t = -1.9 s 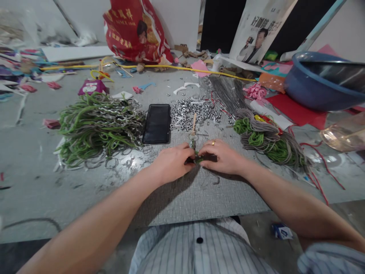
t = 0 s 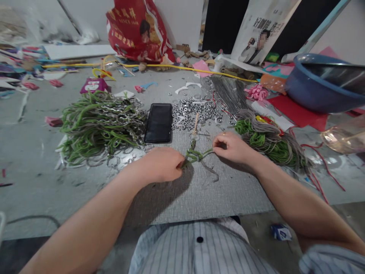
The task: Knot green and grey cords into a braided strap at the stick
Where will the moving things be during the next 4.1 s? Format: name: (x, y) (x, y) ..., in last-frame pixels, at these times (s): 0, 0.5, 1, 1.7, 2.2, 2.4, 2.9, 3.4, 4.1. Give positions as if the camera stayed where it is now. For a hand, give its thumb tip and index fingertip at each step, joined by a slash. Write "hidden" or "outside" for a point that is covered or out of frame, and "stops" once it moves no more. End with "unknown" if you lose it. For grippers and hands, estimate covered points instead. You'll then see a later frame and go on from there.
left hand: (177, 169)/(174, 173) (187, 162)/(185, 165) (174, 171)/(173, 176) (191, 165)/(186, 159) (183, 162)/(185, 164) (186, 166)/(186, 163) (186, 164)/(187, 163) (181, 148)/(187, 147) (184, 152)/(190, 150)
right hand: (214, 148)/(216, 151) (213, 156)/(215, 158) (215, 156)/(216, 158) (203, 178)/(209, 165) (213, 165)/(215, 168) (217, 168)/(219, 171) (206, 170)/(208, 165) (201, 152)/(192, 147) (203, 160)/(202, 157)

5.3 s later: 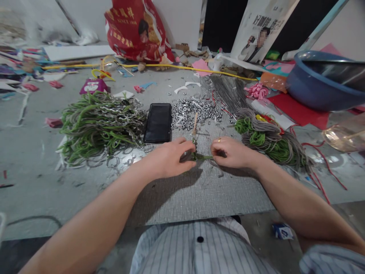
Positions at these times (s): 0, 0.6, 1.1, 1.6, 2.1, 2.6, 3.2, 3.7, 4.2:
right hand: (215, 157)/(216, 159) (213, 153)/(208, 156) (212, 173)/(212, 173) (198, 154)/(197, 155) (197, 155)/(192, 157) (198, 157)/(194, 159) (195, 161)/(194, 158) (198, 157)/(196, 159) (198, 156)/(198, 157)

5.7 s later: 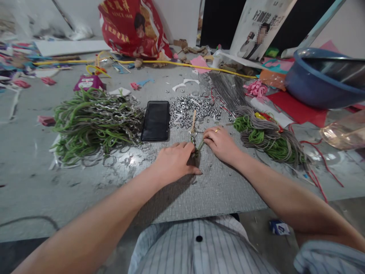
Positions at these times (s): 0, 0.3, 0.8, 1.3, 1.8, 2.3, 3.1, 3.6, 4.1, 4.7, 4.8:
left hand: (198, 171)/(190, 153) (200, 176)/(192, 154) (181, 149)/(183, 150) (179, 154)/(179, 155) (179, 154)/(179, 158) (186, 154)/(181, 163) (177, 151)/(180, 150) (172, 148)/(183, 138) (187, 152)/(197, 149) (198, 151)/(195, 155) (198, 151)/(195, 155)
right hand: (204, 139)/(202, 141) (205, 138)/(204, 140) (198, 162)/(190, 160) (192, 167)/(187, 161) (192, 159)/(194, 162) (194, 155)/(193, 157) (193, 179)/(193, 175) (189, 179)/(191, 175) (198, 152)/(198, 155) (207, 141)/(205, 137) (208, 144)/(202, 142)

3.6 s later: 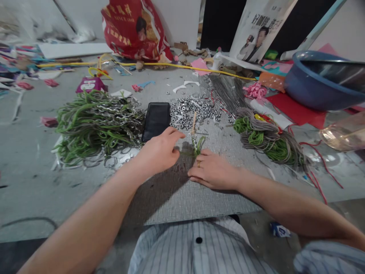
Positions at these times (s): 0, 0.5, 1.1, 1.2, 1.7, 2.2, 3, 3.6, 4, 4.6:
green and grey cord strap with metal clasp: (193, 154) (197, 153) (201, 153) (202, 153) (199, 152) stops
left hand: (173, 149)/(184, 139) (187, 153)/(197, 150) (198, 152)/(195, 156) (198, 152)/(195, 157) (192, 154)/(194, 150) (192, 157)/(194, 150) (193, 154)/(192, 155) (192, 154)/(191, 155) (192, 152)/(192, 153) (186, 159)/(190, 162)
right hand: (190, 180)/(191, 176) (198, 153)/(198, 156) (207, 142)/(205, 138) (208, 145)/(202, 143) (200, 148)/(196, 147) (203, 147)/(197, 147) (200, 151)/(194, 150) (199, 152)/(194, 152) (197, 156)/(195, 154) (200, 153)/(200, 158)

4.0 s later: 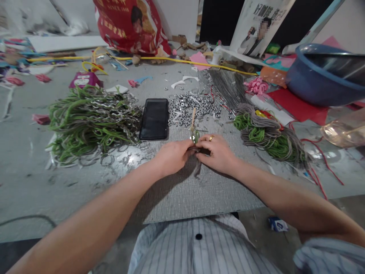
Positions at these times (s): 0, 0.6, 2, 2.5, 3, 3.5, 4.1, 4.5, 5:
left hand: (191, 150)/(191, 150) (185, 157)/(190, 159) (182, 168)/(178, 172) (192, 162)/(176, 163) (194, 172)/(173, 162) (196, 166)/(177, 162) (193, 155)/(195, 137) (194, 157)/(192, 140) (195, 159)/(188, 141)
right hand: (196, 153)/(195, 151) (199, 150)/(199, 156) (196, 162)/(198, 141) (196, 166)/(200, 138) (199, 160)/(209, 133) (200, 157)/(194, 139) (197, 159)/(195, 136) (195, 162)/(196, 138) (201, 156)/(210, 131)

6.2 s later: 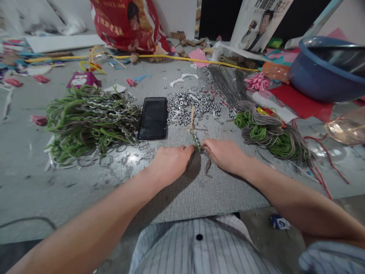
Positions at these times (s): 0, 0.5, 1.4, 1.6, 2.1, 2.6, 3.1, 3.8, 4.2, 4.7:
left hand: (181, 156)/(190, 152) (192, 156)/(186, 153) (193, 159)/(185, 160) (190, 153)/(185, 154) (186, 155)/(183, 157) (187, 156)/(183, 157) (186, 162)/(183, 166) (186, 158)/(182, 159) (192, 159)/(184, 158) (189, 157)/(183, 162)
right hand: (206, 148)/(204, 149) (200, 154)/(204, 150) (204, 158)/(205, 157) (203, 151)/(202, 150) (206, 149)/(207, 152) (204, 154)/(206, 156) (207, 161)/(209, 163) (206, 150)/(208, 154) (200, 158)/(207, 155) (204, 151)/(210, 158)

